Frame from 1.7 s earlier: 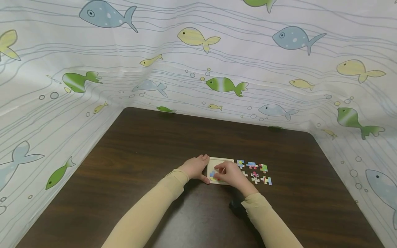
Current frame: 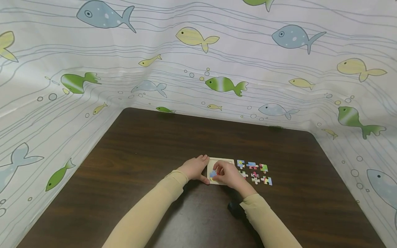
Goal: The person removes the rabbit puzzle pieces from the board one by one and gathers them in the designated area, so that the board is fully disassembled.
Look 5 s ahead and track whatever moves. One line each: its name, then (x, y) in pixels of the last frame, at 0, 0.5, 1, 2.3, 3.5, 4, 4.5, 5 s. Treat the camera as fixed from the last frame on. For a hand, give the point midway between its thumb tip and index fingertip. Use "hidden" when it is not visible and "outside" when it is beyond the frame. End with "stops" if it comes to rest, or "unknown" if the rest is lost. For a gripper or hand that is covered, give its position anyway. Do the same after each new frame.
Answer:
blue and yellow puzzle piece: (213, 175) (213, 176) (214, 176) (239, 177) (247, 186) stops
right hand: (210, 176) (211, 174) (211, 172) (239, 174) (244, 182) stops

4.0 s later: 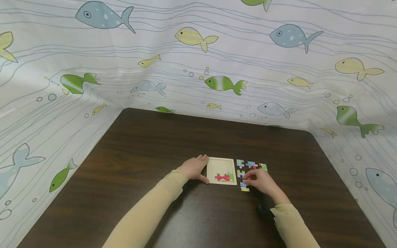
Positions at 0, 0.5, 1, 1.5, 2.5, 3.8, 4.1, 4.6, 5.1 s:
right hand: (242, 183) (242, 183) (241, 182) (234, 177) (220, 179) stops

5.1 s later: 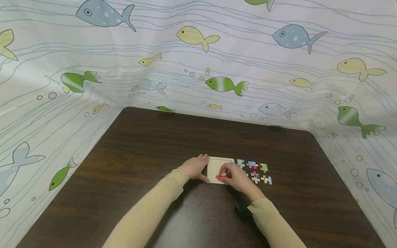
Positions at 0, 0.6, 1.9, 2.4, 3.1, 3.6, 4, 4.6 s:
red puzzle piece: (220, 177) (220, 178) (231, 177) (241, 179) (253, 185) (258, 189) stops
right hand: (217, 178) (217, 176) (229, 176) (239, 178) (250, 182) (255, 187) stops

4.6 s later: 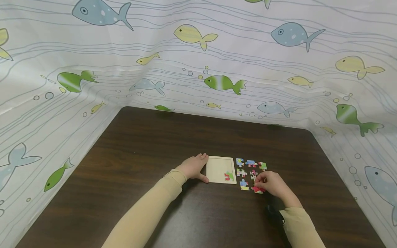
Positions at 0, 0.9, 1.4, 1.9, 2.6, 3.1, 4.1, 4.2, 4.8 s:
right hand: (254, 187) (241, 178) (230, 175) (223, 174) (223, 177) (223, 179) (223, 179) (224, 178) (227, 174)

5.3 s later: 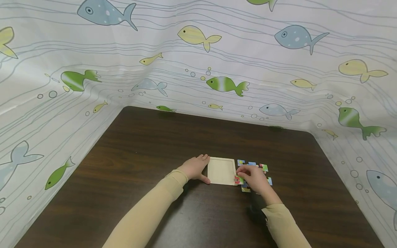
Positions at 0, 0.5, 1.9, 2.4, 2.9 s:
green and red puzzle piece: (239, 180) (247, 181) (269, 188) (273, 192) (272, 193)
right hand: (235, 175) (245, 176) (266, 182) (270, 187) (269, 188)

